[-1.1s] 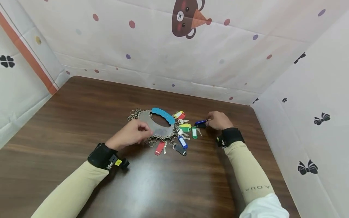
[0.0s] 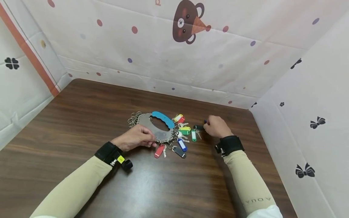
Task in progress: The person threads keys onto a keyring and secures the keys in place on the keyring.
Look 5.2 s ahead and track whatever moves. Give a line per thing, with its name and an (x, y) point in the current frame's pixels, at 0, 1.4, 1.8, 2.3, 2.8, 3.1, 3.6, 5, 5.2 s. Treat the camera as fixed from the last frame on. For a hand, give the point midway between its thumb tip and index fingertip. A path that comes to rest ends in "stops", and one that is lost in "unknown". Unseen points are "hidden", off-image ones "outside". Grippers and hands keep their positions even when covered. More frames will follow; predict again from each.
key with blue tag: (206, 122) (161, 144) (161, 144) (159, 144) (158, 145) (158, 145) (158, 145) (161, 155) (161, 155)
left hand: (155, 143) (158, 139) (159, 137) (159, 135) (158, 136) (158, 136) (159, 135) (146, 138) (144, 148)
right hand: (209, 127) (159, 133) (159, 135) (160, 137) (160, 137) (160, 137) (161, 137) (206, 126) (207, 129)

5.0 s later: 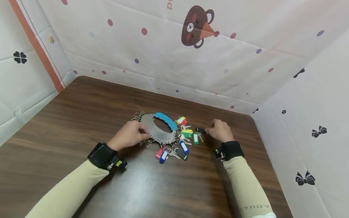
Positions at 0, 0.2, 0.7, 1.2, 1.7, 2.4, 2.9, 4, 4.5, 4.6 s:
key with black tag: (201, 130) (203, 127) (200, 124) (179, 131) (167, 144) (160, 149) stops
left hand: (150, 139) (147, 148) (149, 151) (157, 144) (156, 142) (155, 138) stops
right hand: (209, 129) (210, 132) (207, 127) (183, 126) (164, 137) (161, 141) stops

